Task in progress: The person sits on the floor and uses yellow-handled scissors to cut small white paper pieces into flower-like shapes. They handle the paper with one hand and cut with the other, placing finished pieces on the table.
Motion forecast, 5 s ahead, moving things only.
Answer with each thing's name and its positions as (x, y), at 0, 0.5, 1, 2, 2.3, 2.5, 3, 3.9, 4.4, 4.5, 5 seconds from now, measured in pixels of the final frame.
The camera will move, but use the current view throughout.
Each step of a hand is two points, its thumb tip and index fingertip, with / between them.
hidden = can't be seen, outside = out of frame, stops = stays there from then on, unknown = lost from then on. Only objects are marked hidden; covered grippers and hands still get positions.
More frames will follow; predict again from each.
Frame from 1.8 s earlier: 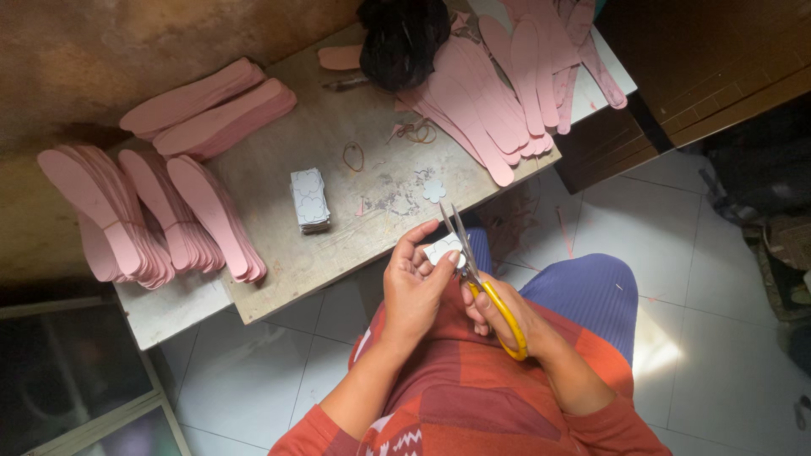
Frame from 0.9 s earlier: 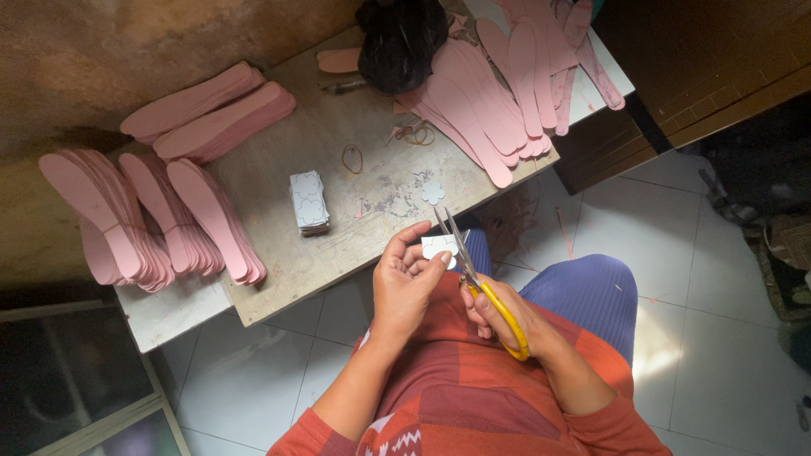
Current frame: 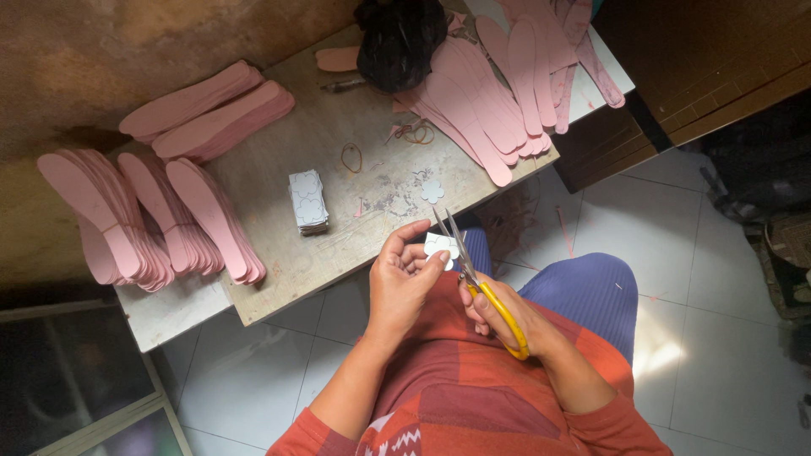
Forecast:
small white paper flower piece: (441, 248) (439, 246) (443, 248) (438, 244) (441, 245) (443, 247) (443, 245) (458, 251) (455, 254) (453, 252) (467, 259)
left hand: (443, 256)/(429, 224) (438, 251)/(423, 220) (452, 258)/(434, 226) (435, 251)/(413, 221) (440, 254)/(420, 223) (444, 255)/(426, 224) (437, 254)/(413, 218) (444, 251)/(448, 253) (448, 254)/(450, 252) (445, 253)/(441, 242) (462, 260)/(456, 255)
right hand: (473, 294)/(469, 305) (473, 293)/(473, 307) (473, 293)/(461, 297) (469, 297)/(473, 311) (468, 296)/(469, 308) (470, 299)/(465, 306) (471, 297)/(476, 312) (486, 294)/(466, 305) (481, 298)/(465, 306) (477, 299)/(464, 304) (489, 303)/(457, 288)

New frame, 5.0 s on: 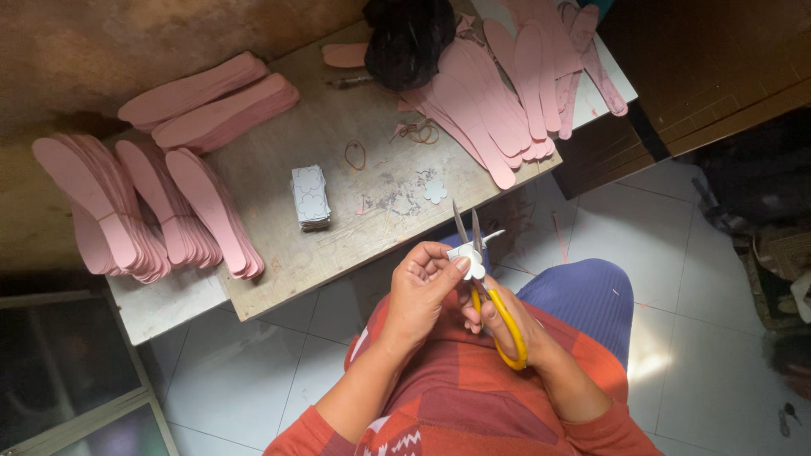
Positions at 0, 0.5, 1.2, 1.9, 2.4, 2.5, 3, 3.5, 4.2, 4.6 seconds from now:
small white paper flower piece: (466, 261) (467, 263) (462, 260) (465, 264) (458, 262) (456, 262) (457, 264) (447, 258) stops
left hand: (462, 262)/(456, 256) (463, 267)/(455, 261) (455, 259)/(449, 250) (460, 265)/(452, 253) (453, 261)/(447, 250) (448, 258)/(443, 247) (452, 259)/(447, 249) (443, 258)/(436, 241) (446, 257)/(438, 241) (440, 254)/(432, 235)
right hand: (488, 305)/(455, 289) (483, 311)/(459, 264) (484, 309)/(457, 277) (490, 307)/(459, 288) (487, 305)/(470, 308) (486, 306)/(472, 310) (481, 303)/(458, 300) (479, 302)/(469, 312) (477, 302)/(467, 309) (473, 299)/(472, 312)

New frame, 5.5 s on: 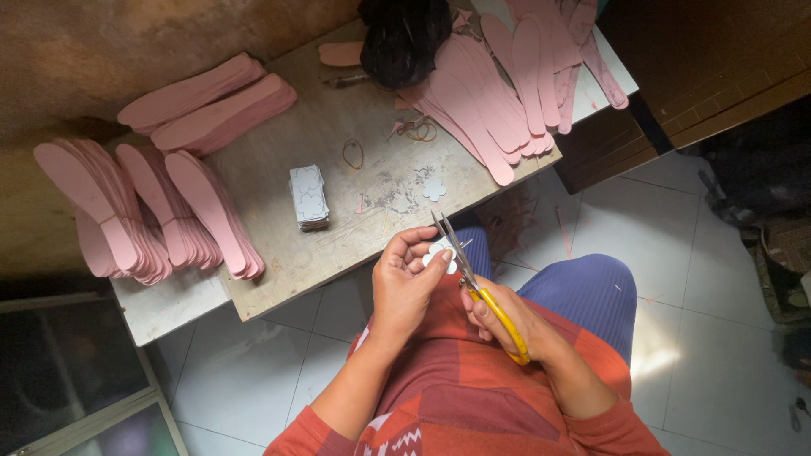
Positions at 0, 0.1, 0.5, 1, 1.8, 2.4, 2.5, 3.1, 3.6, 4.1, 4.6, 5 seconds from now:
small white paper flower piece: (441, 256) (440, 256) (430, 246) (421, 241) (435, 248) stops
left hand: (445, 253)/(434, 231) (445, 253)/(434, 232) (434, 247)/(421, 225) (427, 245)/(418, 223) (441, 250)/(433, 233) (442, 252)/(432, 233) (441, 252)/(431, 234) (441, 253)/(431, 233) (438, 249)/(421, 225) (447, 258)/(431, 228) stops

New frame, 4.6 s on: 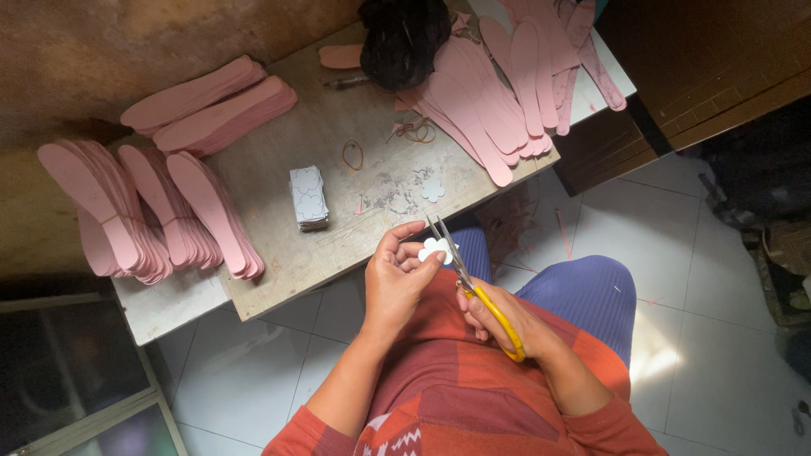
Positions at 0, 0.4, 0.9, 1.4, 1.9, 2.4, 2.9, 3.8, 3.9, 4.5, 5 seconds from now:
small white paper flower piece: (436, 251) (437, 252) (435, 248) (438, 245) (441, 251) (439, 253) (439, 254) (456, 257) (458, 256) (464, 260) (467, 266)
left hand: (440, 255)/(422, 224) (442, 256)/(426, 226) (438, 253)/(421, 222) (438, 252)/(413, 214) (443, 259)/(413, 213) (439, 260)/(409, 211) (440, 260)/(410, 210) (457, 263)/(447, 241) (454, 258)/(449, 246) (455, 260)/(450, 255) (461, 263)/(458, 256)
right hand: (468, 296)/(466, 310) (466, 296)/(464, 308) (466, 295)/(471, 312) (468, 294)/(472, 310) (470, 299)/(467, 310) (469, 300)/(473, 316) (476, 305)/(463, 317) (482, 295)/(468, 306) (482, 294)/(470, 306) (481, 297)/(474, 307) (485, 301)/(460, 281)

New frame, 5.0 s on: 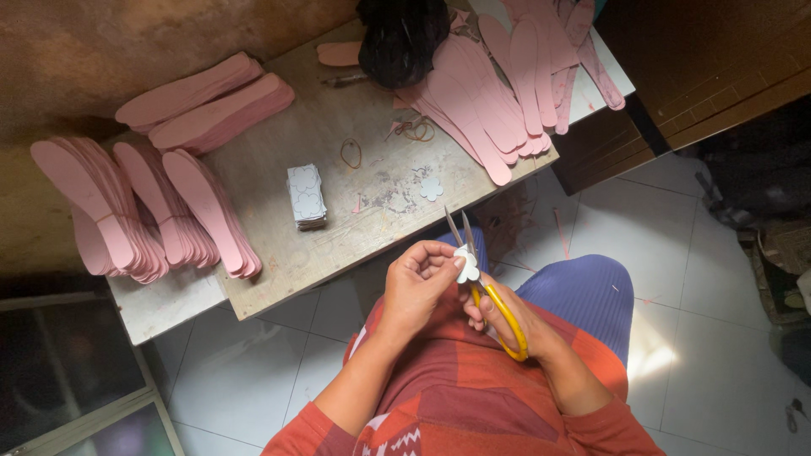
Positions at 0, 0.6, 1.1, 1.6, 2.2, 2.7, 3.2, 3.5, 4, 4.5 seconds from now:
small white paper flower piece: (465, 265) (465, 269) (460, 266) (454, 265) (448, 262) (443, 259) (445, 262) (443, 261) (438, 259) (436, 258)
left hand: (459, 262)/(456, 254) (459, 267)/(457, 256) (454, 264)/(453, 252) (446, 261)/(445, 245) (453, 261)/(437, 234) (449, 261)/(433, 232) (451, 262)/(436, 237) (447, 260)/(433, 235) (442, 260)/(429, 233) (440, 259)/(426, 232)
right hand: (483, 300)/(458, 280) (483, 303)/(462, 298) (482, 300)/(471, 307) (478, 298)/(472, 309) (473, 293)/(460, 302) (474, 296)/(470, 308) (471, 296)/(463, 305) (474, 298)/(471, 309) stops

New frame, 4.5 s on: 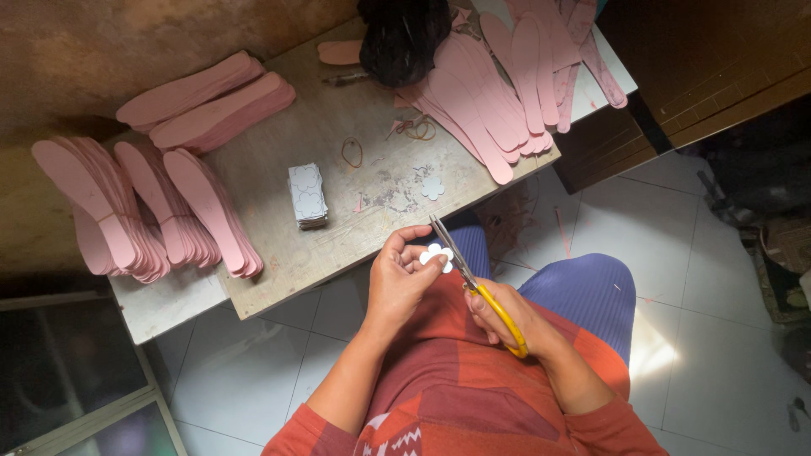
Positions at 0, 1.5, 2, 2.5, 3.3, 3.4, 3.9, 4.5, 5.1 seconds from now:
yellow-handled scissors: (476, 286) (473, 289) (459, 297) (461, 292) (458, 283) (456, 282) (461, 288) (469, 288) (469, 286)
small white paper flower piece: (437, 257) (417, 187) stops
white paper strip with traced outlines: (307, 191) (307, 191) (313, 189) (308, 190) (293, 194) (292, 193) (365, 212) (403, 216) (442, 237)
left hand: (441, 258)/(428, 231) (392, 187)/(366, 165) (335, 194)/(306, 178) (324, 183)/(295, 173) (312, 191)/(267, 164) (311, 190)/(287, 170) (371, 221)/(370, 204) (395, 225)/(381, 208) (433, 247)/(420, 223)
right hand: (472, 293)/(475, 310) (458, 304)/(474, 306) (451, 322)/(474, 307) (453, 316)/(476, 304) (448, 306)/(469, 294) (447, 302)/(465, 291) (452, 309)/(437, 299) (474, 301)/(454, 307) (465, 305)/(454, 296)

